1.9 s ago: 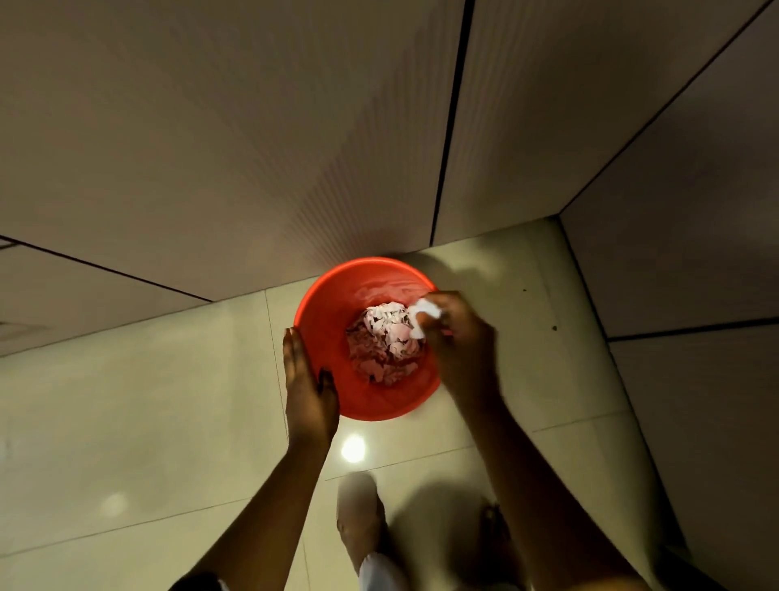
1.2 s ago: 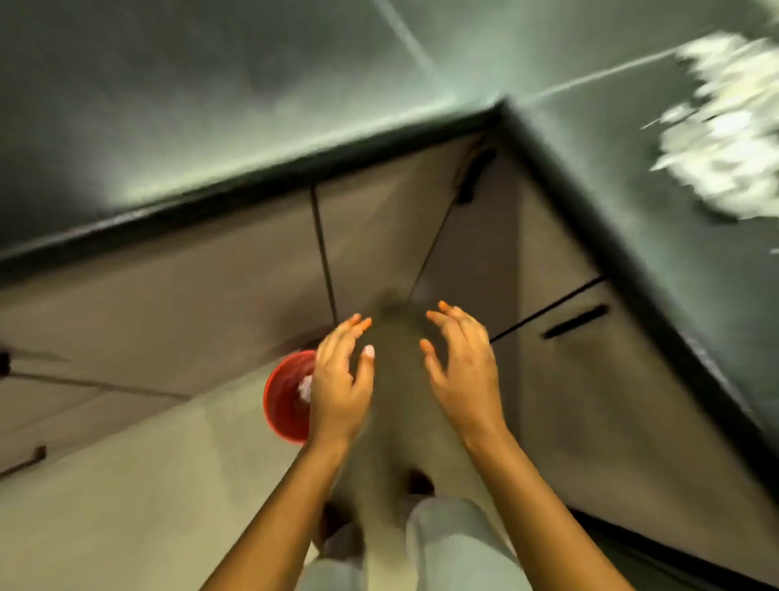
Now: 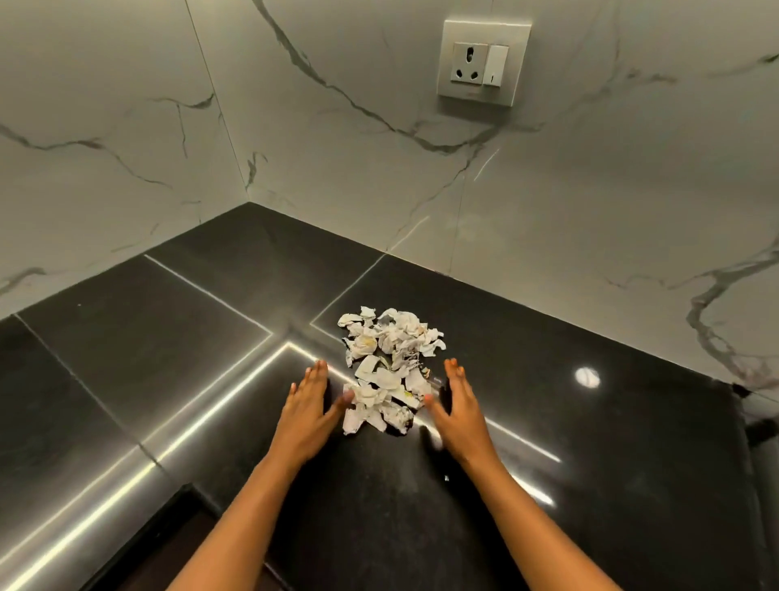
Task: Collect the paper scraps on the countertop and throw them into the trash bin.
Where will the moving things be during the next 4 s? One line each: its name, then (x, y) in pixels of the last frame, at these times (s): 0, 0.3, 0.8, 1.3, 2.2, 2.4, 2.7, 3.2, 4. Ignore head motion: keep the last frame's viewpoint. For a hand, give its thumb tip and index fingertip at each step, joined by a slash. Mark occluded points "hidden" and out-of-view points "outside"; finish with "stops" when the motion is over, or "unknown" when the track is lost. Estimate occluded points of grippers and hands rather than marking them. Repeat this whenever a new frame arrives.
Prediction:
large bunch of paper scraps: (389, 351) (386, 357) (384, 381) (382, 437) (376, 426) (375, 429) (373, 429) (377, 412) (363, 384)
left hand: (352, 397)/(321, 358) (359, 323)/(343, 306) (367, 328)/(379, 317) (356, 383)/(377, 362) (283, 374)/(285, 350) (288, 381)/(291, 354) (318, 410)/(322, 390) (338, 380)/(368, 377) (302, 370)/(344, 354)
right hand: (423, 392)/(448, 356) (406, 322)/(419, 305) (389, 339)/(388, 328) (414, 395)/(403, 382) (392, 338)/(396, 327) (375, 365)/(371, 354) (431, 398)/(424, 387) (405, 380)/(378, 383) (406, 351)/(362, 356)

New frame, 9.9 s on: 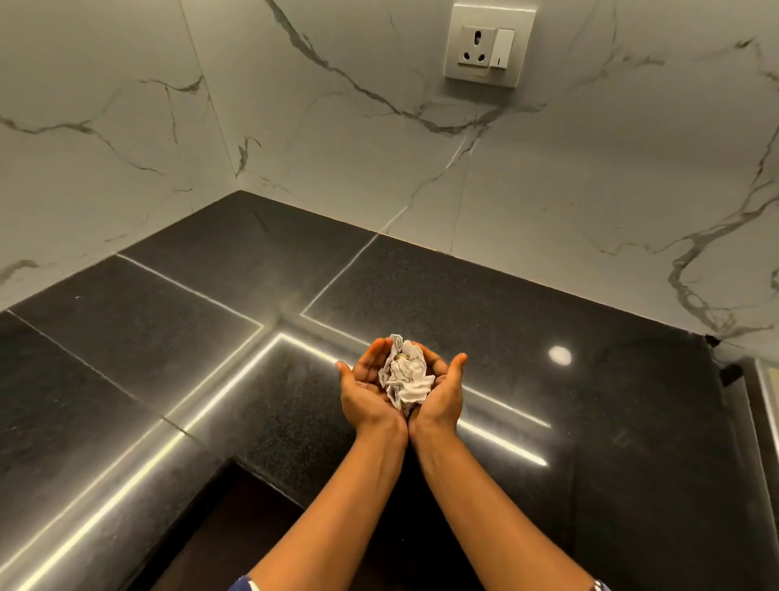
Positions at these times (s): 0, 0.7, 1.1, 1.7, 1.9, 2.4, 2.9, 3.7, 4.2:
medium bunch of paper scraps: (405, 373) (244, 556) outside outside outside hidden hidden hidden hidden
small bunch of paper scraps: hidden (387, 445) (387, 445) (387, 445) (387, 445) (387, 445) (387, 445) (387, 445) (371, 486)
left hand: (342, 360)/(388, 344) outside/(191, 548) outside outside outside outside (343, 461)/(310, 430) (309, 470)/(291, 437) (292, 566)/(298, 509)
right hand: (458, 352)/(409, 347) (301, 473)/(236, 512) outside outside outside outside (429, 407)/(444, 371) (406, 429)/(394, 400) (399, 522)/(387, 449)

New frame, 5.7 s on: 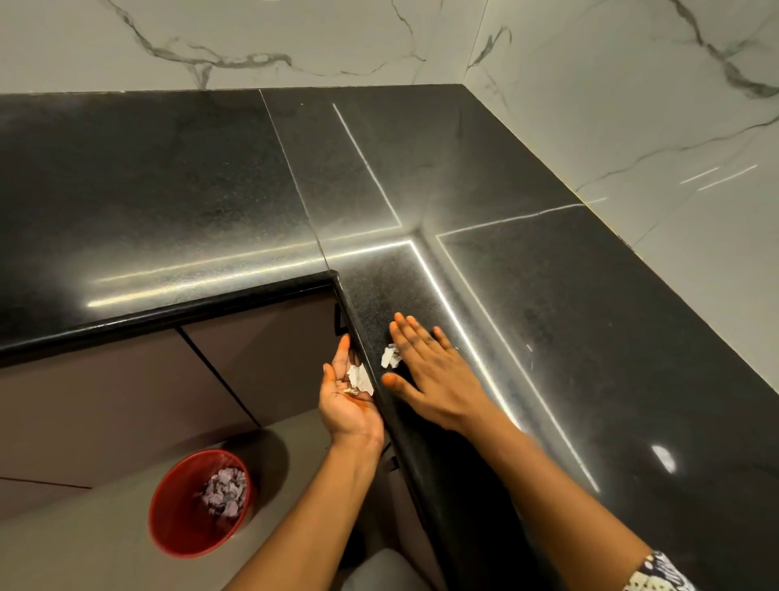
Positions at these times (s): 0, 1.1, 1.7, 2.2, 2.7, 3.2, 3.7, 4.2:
small bunch of paper scraps: (360, 378) (353, 382) (353, 382) (356, 391) (359, 406) (365, 425) (328, 418) (153, 514)
left hand: (330, 364)/(352, 336) (329, 365)/(352, 337) (331, 368)/(357, 340) (330, 375)/(357, 344) (333, 385)/(362, 356) (339, 403)/(368, 373) (305, 398)/(332, 372) (133, 507)/(162, 475)
right hand: (387, 373)/(392, 319) (372, 384)/(386, 325) (353, 397)/(353, 337) (419, 368)/(449, 318) (417, 403)/(420, 340) (425, 363)/(444, 321) (376, 371)/(337, 354) (223, 462)/(187, 473)

